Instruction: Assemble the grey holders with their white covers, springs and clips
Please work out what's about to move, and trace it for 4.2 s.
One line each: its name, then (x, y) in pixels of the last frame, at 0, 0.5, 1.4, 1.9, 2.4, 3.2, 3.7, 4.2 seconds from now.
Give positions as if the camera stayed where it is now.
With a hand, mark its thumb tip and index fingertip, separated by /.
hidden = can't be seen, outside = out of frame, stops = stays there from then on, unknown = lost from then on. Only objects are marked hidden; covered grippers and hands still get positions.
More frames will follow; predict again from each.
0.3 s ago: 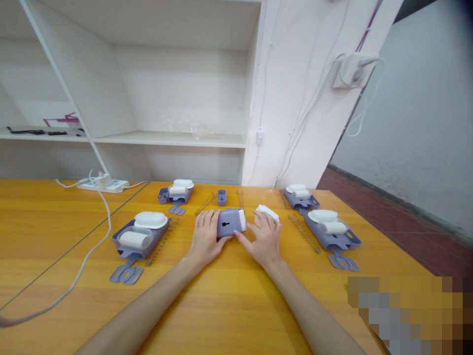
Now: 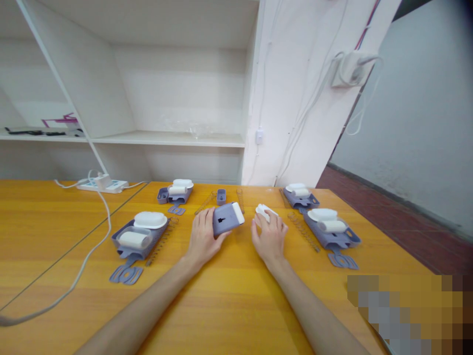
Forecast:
grey holder with white roller: (226, 219) (224, 216) (225, 217) (232, 227) (234, 229) (233, 230) (234, 228) (230, 227)
left hand: (227, 230)/(217, 208) (226, 227)/(214, 207) (226, 228)/(215, 207) (234, 240)/(229, 214) (233, 242)/(230, 216) (233, 244)/(231, 216) (233, 240)/(228, 216) (231, 233)/(221, 217)
right hand: (256, 222)/(257, 215) (262, 226)/(266, 214) (245, 234)/(248, 214) (252, 222)/(257, 209) (251, 222)/(258, 227) (249, 226)/(258, 233) (240, 237)/(249, 223) (240, 239)/(243, 218)

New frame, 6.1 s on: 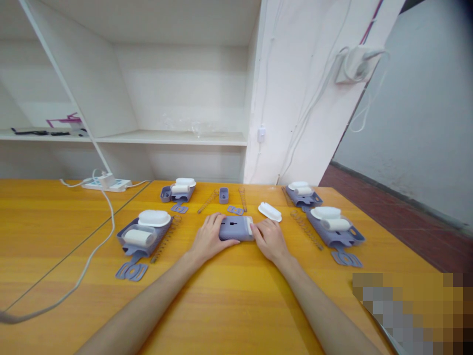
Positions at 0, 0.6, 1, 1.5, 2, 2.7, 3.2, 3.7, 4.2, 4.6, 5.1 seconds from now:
white oval cover: (270, 211) (268, 210) (262, 217) (262, 215) (240, 219) (238, 222) (233, 221) (230, 222) (234, 219) (235, 217) (240, 214)
left hand: (237, 241)/(228, 219) (238, 244)/(232, 219) (238, 244)/(232, 219) (238, 244)/(232, 219) (239, 246)/(232, 212) (238, 240)/(234, 216) (226, 228)/(228, 216) (223, 226)/(225, 216) (225, 225)/(229, 212) (226, 223)/(231, 209) (232, 216)/(236, 204)
right hand: (252, 226)/(252, 233) (267, 221)/(270, 211) (267, 223)/(269, 222) (268, 221)/(268, 219) (251, 226)/(249, 223) (244, 234)/(244, 218) (241, 237)/(241, 218) (241, 236)/(241, 217) (241, 232)/(244, 213) (241, 230)/(246, 211) (245, 224)/(252, 208)

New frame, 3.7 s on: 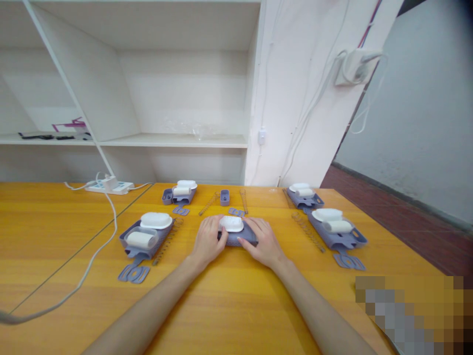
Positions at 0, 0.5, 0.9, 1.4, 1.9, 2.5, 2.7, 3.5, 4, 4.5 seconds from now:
grey holder with white roller: (238, 237) (238, 232) (239, 230) (244, 227) (243, 223) stops
white oval cover: (231, 224) (235, 221) (236, 219) (241, 216) stops
left hand: (224, 228)/(226, 218) (227, 227)/(230, 214) (227, 225)/(232, 211) (233, 218)/(237, 206) (232, 216)/(229, 202) (232, 216)/(227, 202) (233, 217)/(228, 202) (232, 215)/(228, 204) (233, 218)/(229, 204) (242, 222)/(228, 212)
right hand: (242, 239)/(242, 220) (242, 234)/(245, 215) (242, 232)/(247, 213) (246, 227)/(253, 210) (247, 223)/(254, 207) (247, 223)/(250, 211) (247, 223)/(250, 212) (246, 223)/(250, 211) (247, 223)/(250, 214) (243, 228)/(250, 212)

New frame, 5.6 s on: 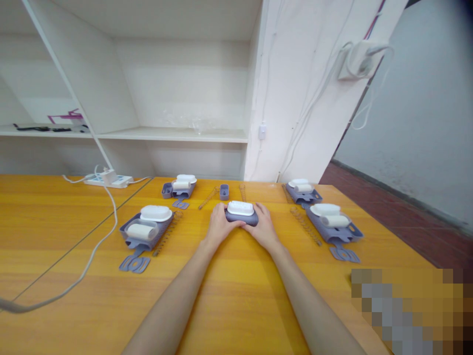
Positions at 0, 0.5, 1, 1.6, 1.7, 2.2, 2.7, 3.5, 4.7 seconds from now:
left hand: (244, 223)/(230, 209) (243, 222)/(230, 210) (243, 221)/(230, 210) (243, 221)/(230, 208) (242, 221)/(230, 208) (242, 221)/(231, 209) (242, 221)/(231, 208) (242, 221)/(231, 208) (235, 219)/(232, 208)
right hand: (242, 223)/(251, 205) (243, 223)/(252, 203) (243, 223)/(252, 204) (248, 224)/(251, 205) (250, 224)/(252, 204) (249, 218)/(252, 204) (251, 224)/(252, 204) (255, 224)/(252, 205) (247, 222)/(251, 204)

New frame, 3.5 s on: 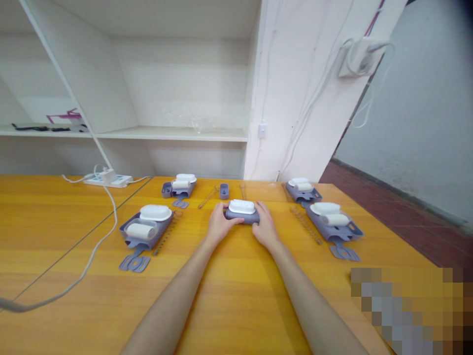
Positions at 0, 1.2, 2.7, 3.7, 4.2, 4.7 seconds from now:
grey holder with white roller: (242, 216) (241, 216) (241, 217) (242, 226) (241, 222) (245, 223)
white oval cover: (242, 206) (242, 206) (242, 207) (242, 217) stops
left hand: (242, 220)/(231, 207) (235, 218)/(232, 207) (230, 216)/(230, 208) (231, 206)/(229, 210) (246, 227)/(237, 210) (250, 234)/(240, 209)
right hand: (255, 223)/(252, 204) (247, 221)/(251, 203) (257, 224)/(252, 204) (246, 214)/(250, 209) (249, 212)/(247, 211) (263, 205)/(253, 207)

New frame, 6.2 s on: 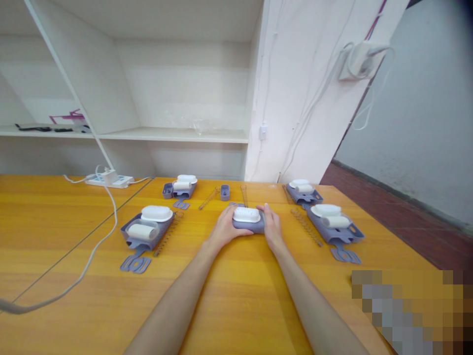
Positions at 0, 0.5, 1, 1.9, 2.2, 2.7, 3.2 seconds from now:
left hand: (252, 234)/(243, 208) (226, 204)/(226, 204) (230, 204)/(232, 207) (230, 205)/(237, 206) (232, 205)/(237, 207) (234, 207)/(239, 209) (235, 207)/(240, 210)
right hand: (268, 206)/(257, 207) (284, 209)/(272, 214) (277, 207)/(266, 212) stops

